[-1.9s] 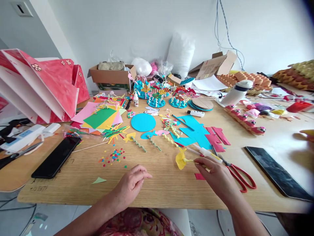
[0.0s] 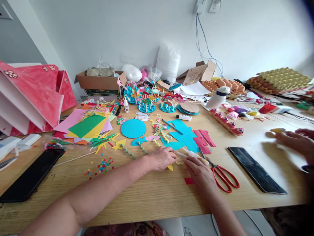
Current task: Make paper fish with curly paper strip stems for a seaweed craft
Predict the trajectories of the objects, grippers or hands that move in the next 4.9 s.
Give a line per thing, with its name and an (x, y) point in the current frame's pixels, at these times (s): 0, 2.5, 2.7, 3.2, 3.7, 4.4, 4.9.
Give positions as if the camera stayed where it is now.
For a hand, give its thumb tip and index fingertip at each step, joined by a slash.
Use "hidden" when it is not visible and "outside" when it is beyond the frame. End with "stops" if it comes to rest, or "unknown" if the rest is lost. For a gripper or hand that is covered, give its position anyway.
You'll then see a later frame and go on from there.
yellow paper fish with curly stem: (170, 167) (165, 162) stops
left hand: (169, 163)/(172, 164) (119, 122)/(119, 120) (122, 119)/(122, 117) (124, 117)/(124, 116) (124, 118)/(124, 117) (121, 109)/(121, 108) (127, 135)/(128, 137)

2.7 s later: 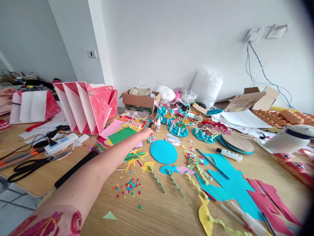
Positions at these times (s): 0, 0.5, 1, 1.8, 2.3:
left hand: (153, 138)/(153, 135) (154, 136)/(153, 134) (154, 136)/(154, 135) (154, 128)/(153, 126) (168, 165)/(168, 168)
right hand: (208, 180)/(201, 184) (207, 179)/(202, 182) (209, 180)/(204, 184) (209, 192)/(205, 187) unknown

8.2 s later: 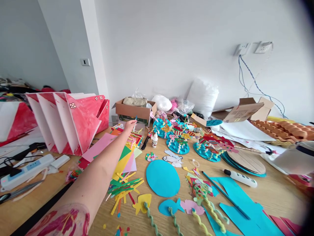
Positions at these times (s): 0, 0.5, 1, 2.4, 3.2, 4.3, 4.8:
small blue paper fish with curly stem: (136, 121) (140, 119) (159, 135) hidden (194, 171) stops
left hand: (138, 122)/(138, 121) (139, 124)/(140, 124) (165, 154)/(164, 151) (193, 169)/(190, 165) (132, 126)/(130, 124) (134, 121)/(132, 121) (136, 112)/(136, 113)

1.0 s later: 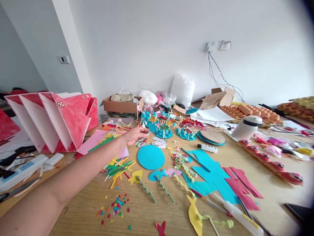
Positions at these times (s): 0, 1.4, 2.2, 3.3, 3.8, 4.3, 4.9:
small blue paper fish with curly stem: (144, 123) hidden (175, 148) (175, 148) (175, 148) hidden hidden
cream pipe cleaner strip: hidden hidden hidden (118, 114) (120, 110) (168, 174) (168, 221)
wooden stick: (214, 227) hidden hidden hidden hidden hidden outside
left hand: (150, 136)/(149, 134) (173, 146)/(172, 144) (121, 121)/(120, 119) (123, 116)/(121, 116) (123, 107)/(123, 107) (173, 173)/(174, 172) (177, 235)/(179, 232)
right hand: (200, 176)/(194, 182) (197, 186)/(189, 184) (198, 157)/(186, 155) unknown

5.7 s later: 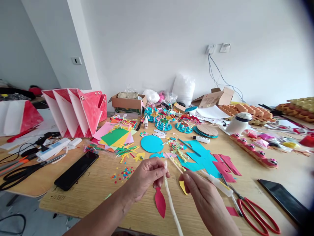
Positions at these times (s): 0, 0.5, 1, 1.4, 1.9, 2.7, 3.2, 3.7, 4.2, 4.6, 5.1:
cream pipe cleaner strip: (171, 200) (164, 199) (166, 196) (162, 194) (151, 191) (155, 193) (152, 194) (153, 196) (151, 194) (153, 200) (153, 197)
wooden stick: (180, 169) (178, 178) (171, 169) (188, 180) (185, 184) (168, 168) (168, 168) (170, 168) (170, 169) (192, 187) (189, 188)
left hand: (169, 170)/(166, 174) (165, 165)/(162, 172) (171, 167)/(169, 172) (168, 165)/(166, 171) (166, 166)/(163, 172) (168, 167)/(168, 169) (168, 167)/(165, 171) (170, 168)/(169, 170) (172, 169)/(169, 170) stops
right hand: (183, 174)/(182, 187) (181, 183)/(180, 192) (170, 168)/(169, 172) (173, 172)/(166, 164) (169, 168)/(164, 169) (172, 171)/(166, 166) (170, 170)/(167, 169) (171, 171)/(169, 170) (173, 172)/(171, 172) stops

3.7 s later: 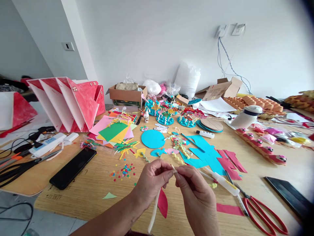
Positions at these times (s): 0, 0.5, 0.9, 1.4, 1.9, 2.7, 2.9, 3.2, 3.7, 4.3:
cream pipe cleaner strip: (156, 203) (154, 201) (156, 209) (155, 205) (154, 208) (173, 178) (152, 195) (160, 198) (160, 190) (181, 210)
wooden stick: (175, 171) (176, 173) (202, 196) (198, 196) (176, 175) (175, 179) (178, 181) (188, 204) (188, 201) (182, 174)
left hand: (176, 171)/(173, 173) (178, 173)/(174, 173) (180, 174)/(173, 174) (179, 174)/(174, 173) (178, 175)/(172, 175) (175, 178)/(177, 175) (178, 181)/(187, 175) (180, 185)/(186, 183) (180, 175)/(176, 177) (183, 177)/(182, 178)
right hand: (177, 174)/(174, 174) (179, 176)/(176, 177) (182, 179)/(176, 177) (181, 177)/(177, 176) (176, 177)/(175, 178) (176, 179)/(174, 183) (179, 179)/(177, 182) (180, 180)/(179, 182) (177, 172)/(179, 178) (181, 176)/(181, 179)

